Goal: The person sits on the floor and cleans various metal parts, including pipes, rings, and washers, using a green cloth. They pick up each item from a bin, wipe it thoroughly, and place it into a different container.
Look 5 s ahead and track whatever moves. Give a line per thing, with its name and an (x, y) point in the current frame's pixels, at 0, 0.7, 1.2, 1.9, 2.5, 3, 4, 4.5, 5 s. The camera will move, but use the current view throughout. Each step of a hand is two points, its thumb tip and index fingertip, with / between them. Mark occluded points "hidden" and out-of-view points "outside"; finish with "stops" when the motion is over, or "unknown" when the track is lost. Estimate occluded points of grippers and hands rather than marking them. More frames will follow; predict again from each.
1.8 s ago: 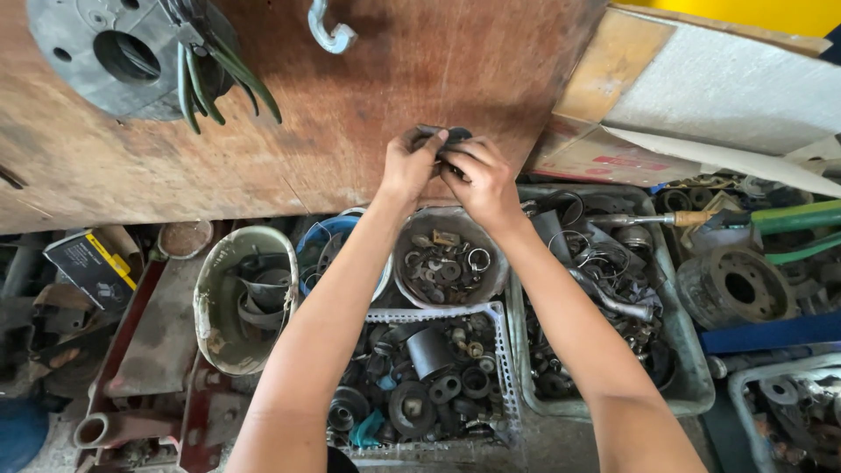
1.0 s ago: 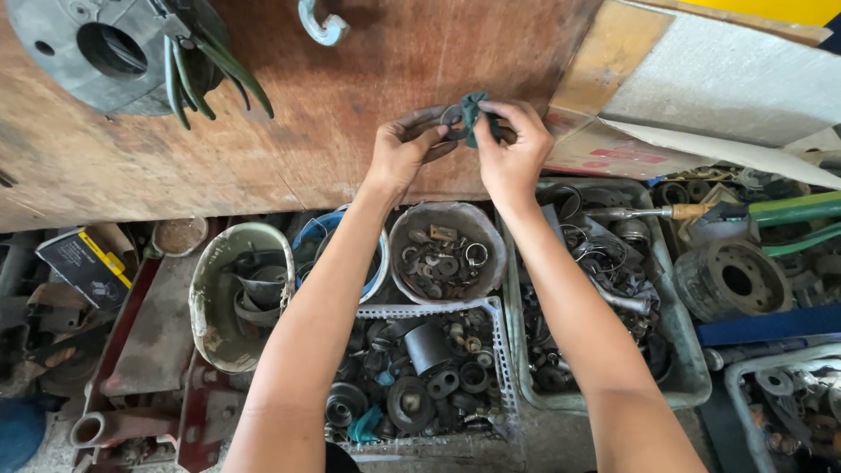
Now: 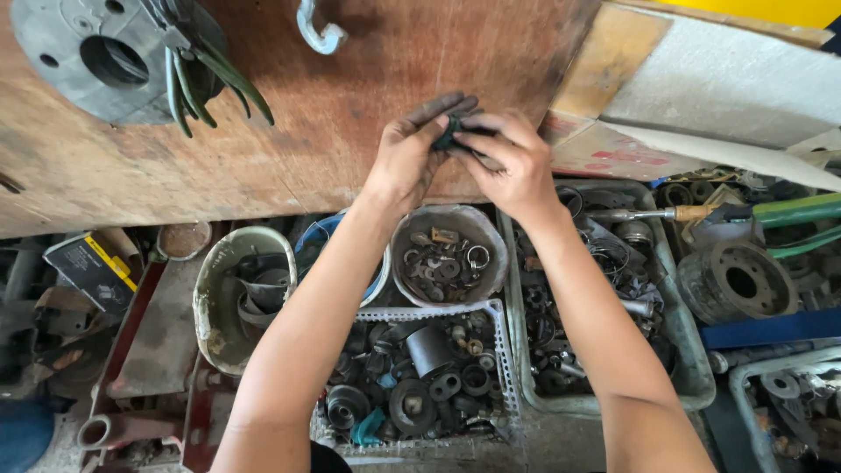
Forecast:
small green cloth: (449, 131) (466, 140) (481, 239) hidden hidden (463, 248) (470, 180) (480, 126) (487, 124)
dark metal washer: (443, 137) (461, 147) (425, 196) hidden hidden hidden hidden hidden hidden
flat gray metal washer: hidden hidden hidden hidden hidden hidden (459, 198) (466, 140) (469, 134)
left hand: (443, 116)/(459, 94) (460, 151)/(465, 107) (434, 210)/(439, 190) (433, 270)/(424, 257) (433, 277)/(424, 260) (438, 260)/(420, 252) (455, 199)/(455, 186) (458, 130)/(462, 122) (461, 134)/(465, 124)
right hand: (456, 155)/(460, 136) (479, 136)/(478, 122) (478, 236)/(471, 228) (458, 276)/(458, 266) (454, 285)/(457, 269) (459, 254)/(466, 258) (482, 174)/(478, 162) (477, 139)/(481, 124) (483, 134)/(492, 116)

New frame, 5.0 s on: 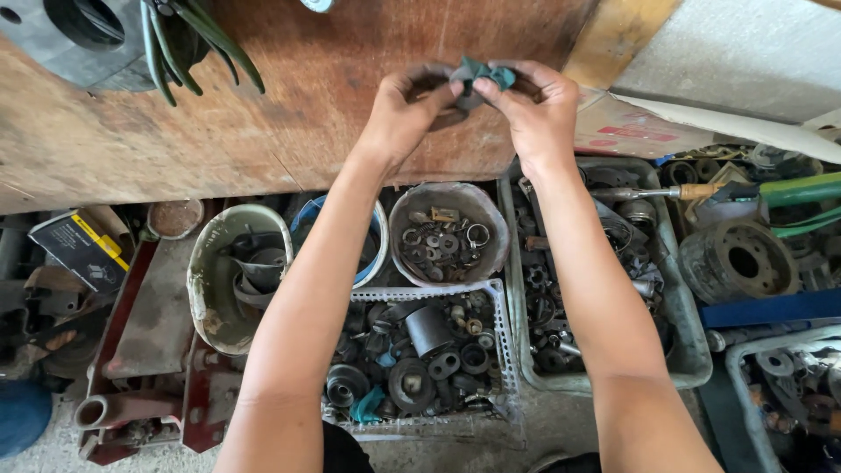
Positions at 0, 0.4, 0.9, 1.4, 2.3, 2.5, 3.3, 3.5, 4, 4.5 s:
small green cloth: (485, 75) (498, 66) (486, 63) (489, 65) (485, 69) (488, 81) (469, 193) (477, 229) hidden hidden
flat gray metal washer: (465, 87) (462, 62) (455, 66) (466, 72) (460, 58) (460, 67) (450, 179) hidden hidden hidden
wide steel washer: (448, 244) (448, 244) (448, 244) (448, 244) (448, 244) (448, 244) (448, 244) (448, 241) (447, 232) (446, 226)
left hand: (456, 86)/(461, 75) (450, 78)/(458, 71) (439, 65)/(445, 57) (466, 92)/(460, 71) (443, 63)/(444, 63) (444, 78)/(445, 75) (439, 174)/(439, 170) (439, 227)/(433, 212) (431, 250)/(426, 243) (438, 237)/(426, 229)
right hand: (481, 87)/(491, 66) (481, 78)/(487, 61) (469, 83)/(474, 68) (477, 77)/(481, 62) (469, 77)/(469, 72) (474, 77)/(474, 72) (461, 200)/(465, 184) (479, 223)/(472, 220) (460, 245)/(463, 233) (451, 237)/(458, 229)

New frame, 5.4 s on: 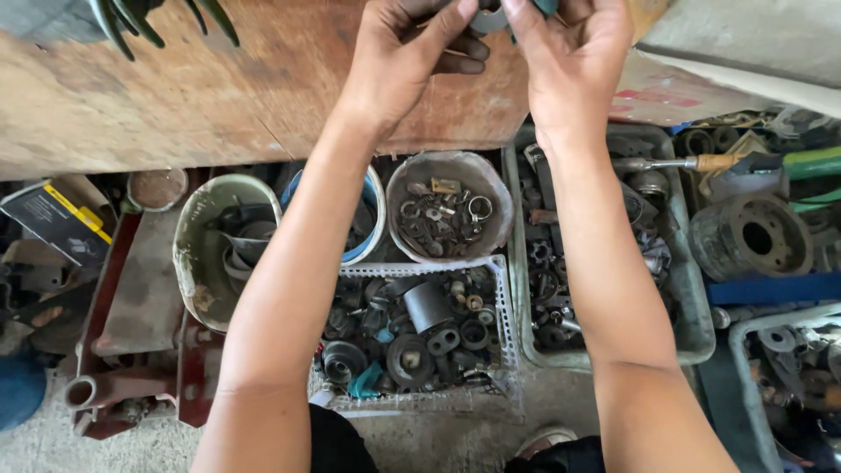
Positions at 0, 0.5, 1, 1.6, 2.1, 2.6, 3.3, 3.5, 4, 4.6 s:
small green cloth: (541, 7) outside outside (525, 20) (503, 26) outside outside (467, 1) outside outside
left hand: (465, 7)/(481, 0) (478, 10)/(498, 0) (470, 2)/outside (472, 17)/(487, 14) outside outside outside outside outside outside
right hand: (515, 2)/outside outside outside outside outside (500, 9)/outside outside (474, 44)/(462, 17) (481, 26)/(478, 5) (467, 27)/(468, 15)

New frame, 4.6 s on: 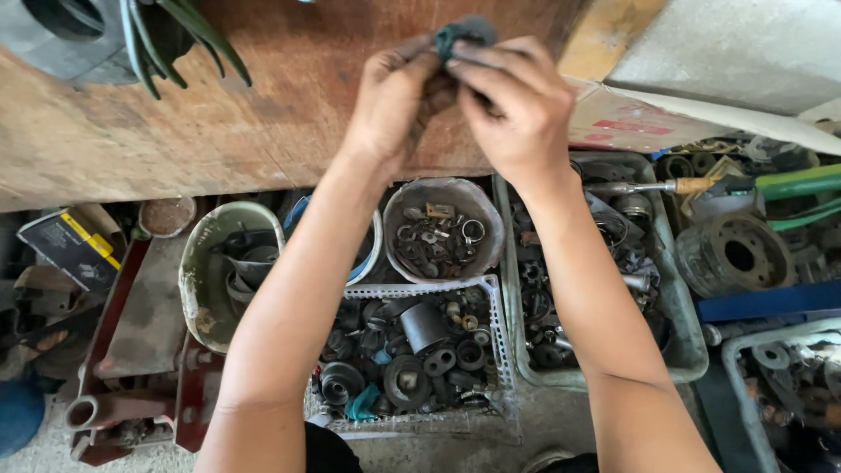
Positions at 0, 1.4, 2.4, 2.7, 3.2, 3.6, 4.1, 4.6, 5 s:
small green cloth: (449, 41) hidden (462, 198) (464, 169) (472, 80) (469, 69) (480, 57) (480, 46) (484, 37)
rusty bolt with washer: hidden hidden (440, 208) (425, 188) (456, 79) (450, 62) (465, 65) (466, 64) (458, 38)
left hand: (440, 50)/(460, 38) (414, 243)/(415, 232) (438, 199)/(442, 205) (421, 177)/(432, 180) (440, 82)/(453, 66) (425, 48)/(445, 46) (454, 58)/(472, 42) (475, 83)/(475, 34) (451, 49)/(469, 23)
right hand: (457, 75)/(457, 66) (462, 264)/(459, 255) (445, 207)/(449, 201) (447, 183)/(441, 180) (481, 78)/(480, 57) (470, 70)/(485, 33) (482, 61)/(478, 46) (487, 60)/(491, 48) (484, 65)/(476, 52)

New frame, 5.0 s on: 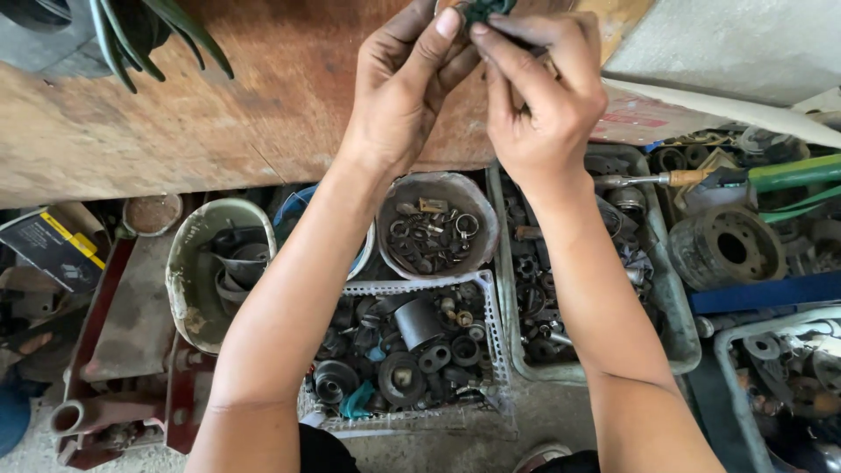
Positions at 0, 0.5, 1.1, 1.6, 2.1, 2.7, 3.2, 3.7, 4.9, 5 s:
small green cloth: (484, 12) (483, 10) (486, 10) (470, 28) (497, 13) (481, 45) (503, 31) (514, 36) (500, 61) (503, 58)
rusty bolt with washer: (455, 13) (452, 10) (457, 6) (460, 1) (471, 47) (469, 72) (467, 61) (471, 60) (476, 42) (475, 42)
left hand: (448, 26)/outside (440, 25)/(461, 1) (439, 24)/(459, 0) (440, 18)/outside (482, 55)/outside (493, 90)/(499, 68) (481, 84)/outside (461, 84)/outside (460, 63)/(467, 39) (457, 59)/(460, 30)
right hand: (484, 43)/(476, 28) (477, 38)/(482, 32) (475, 42)/(475, 30) (454, 63)/(453, 46) (517, 37)/(521, 34) (478, 69)/(482, 67) (520, 42)/(516, 33) (528, 27)/(524, 10) (488, 61)/(503, 33) (494, 57)/(505, 29)

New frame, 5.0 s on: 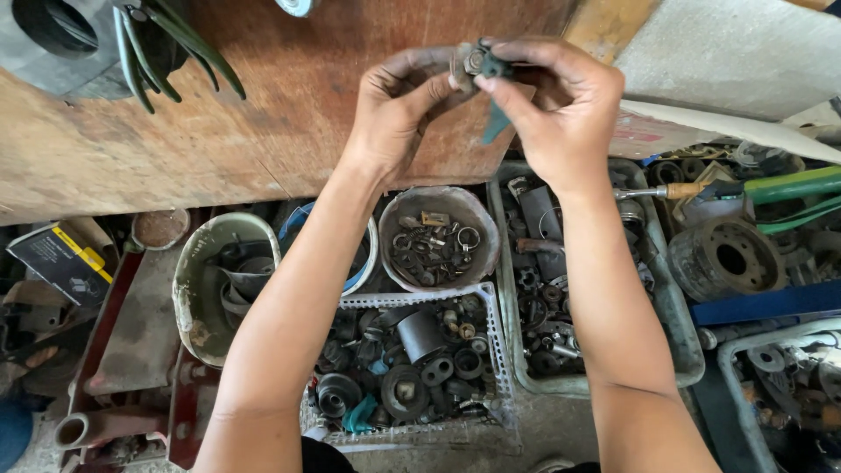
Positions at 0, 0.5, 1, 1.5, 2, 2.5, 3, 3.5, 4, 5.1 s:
small green cloth: (494, 79) (486, 76) (500, 63) (503, 77) (504, 73) (516, 50) (499, 50) (468, 123) (454, 157) hidden
rusty bolt with washer: (468, 64) (457, 44) (482, 53) (485, 49) (486, 49) (481, 62) (478, 55) (449, 123) (436, 155) hidden
left hand: (452, 79)/(454, 53) (441, 49)/(450, 23) (465, 56)/(471, 36) (466, 56)/(466, 33) (469, 54)/(472, 24) (456, 43)/(476, 31) (453, 52)/(468, 33) unknown
right hand: (486, 78)/(496, 53) (487, 76)/(497, 27) (497, 61)/(511, 28) (513, 64)/(520, 44) (510, 62)/(516, 50) (529, 57)/(533, 35) (497, 66)/(517, 25) unknown

